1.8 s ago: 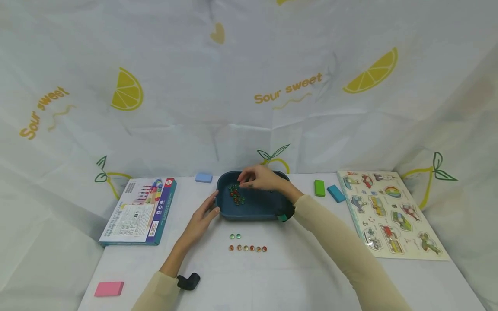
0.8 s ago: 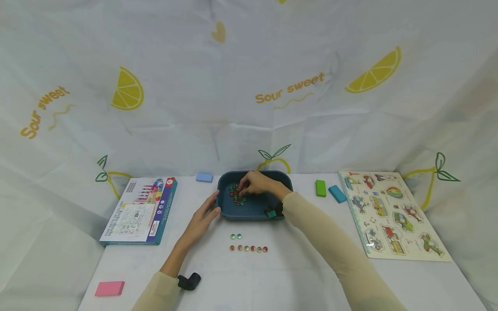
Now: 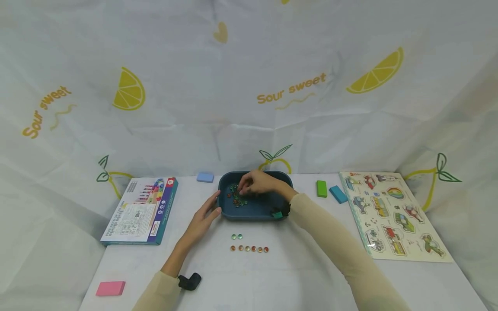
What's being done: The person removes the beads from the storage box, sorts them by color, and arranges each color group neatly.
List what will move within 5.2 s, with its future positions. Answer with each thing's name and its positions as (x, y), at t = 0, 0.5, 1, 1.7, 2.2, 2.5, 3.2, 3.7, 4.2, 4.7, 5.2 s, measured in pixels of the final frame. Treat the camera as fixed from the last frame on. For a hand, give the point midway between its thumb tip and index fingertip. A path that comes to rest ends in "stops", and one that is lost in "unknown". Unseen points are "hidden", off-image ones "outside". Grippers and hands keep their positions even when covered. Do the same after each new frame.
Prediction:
amber glass bead: (241, 193) (260, 217) (272, 248) stops
amber glass bead: hidden hidden hidden hidden hidden hidden (236, 195) (239, 195) (259, 217) (282, 246) (279, 250)
right hand: (246, 193) (265, 219) (278, 253) (269, 213) (243, 189) (242, 192) (242, 197) (244, 197) (265, 221) (288, 249) (284, 253)

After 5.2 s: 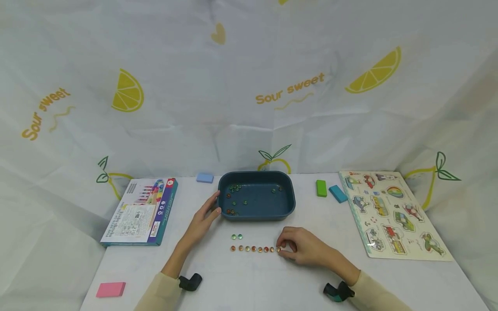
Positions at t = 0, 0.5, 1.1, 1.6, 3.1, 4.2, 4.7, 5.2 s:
green glass bead: hidden hidden hidden (235, 202) (266, 231) (247, 237) stops
right hand: (283, 253) (278, 221) (241, 193) (240, 203) (270, 237) (254, 234) (253, 186) (252, 203)

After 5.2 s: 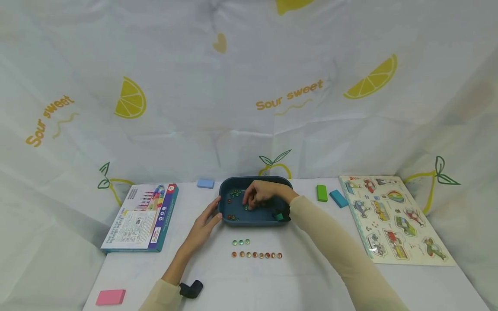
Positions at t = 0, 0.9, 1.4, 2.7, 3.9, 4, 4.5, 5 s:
green glass bead: hidden hidden hidden (253, 212) (267, 197) (265, 195) (264, 220) (256, 241)
right hand: (253, 208) (248, 219) (247, 223) (257, 215) (273, 199) (272, 197) (272, 225) (261, 246)

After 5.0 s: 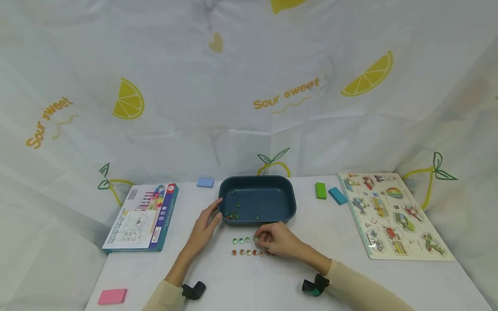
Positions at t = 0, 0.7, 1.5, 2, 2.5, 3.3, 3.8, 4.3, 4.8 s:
green glass bead: (257, 217) (257, 217) (257, 217) (257, 210) (256, 207) (261, 240) stops
right hand: (260, 244) (259, 242) (265, 205) (264, 211) (263, 207) (267, 244) (265, 246) (271, 213) (277, 211)

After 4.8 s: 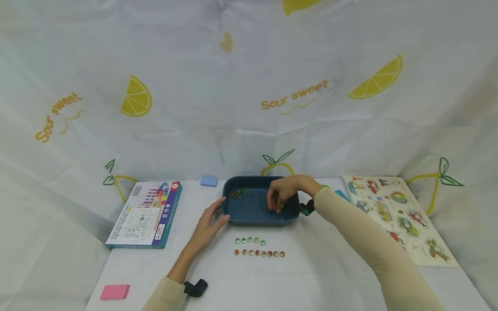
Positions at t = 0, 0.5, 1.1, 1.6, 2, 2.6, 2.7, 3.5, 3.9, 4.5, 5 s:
amber glass bead: (280, 218) (279, 217) (274, 215) (281, 233) (288, 252) stops
right hand: (280, 212) (288, 220) (280, 217) (288, 236) (295, 255) (293, 259) (293, 258) (296, 251) (280, 204) (255, 187) (254, 191)

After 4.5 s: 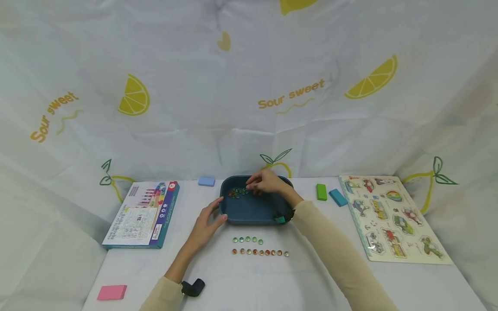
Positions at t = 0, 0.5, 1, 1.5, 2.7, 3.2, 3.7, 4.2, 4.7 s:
green glass bead: (246, 192) (247, 191) (247, 192) (247, 191) (268, 239) stops
right hand: (253, 186) (252, 190) (251, 193) (251, 191) (273, 244) (274, 236) (255, 192) (249, 191) (249, 196)

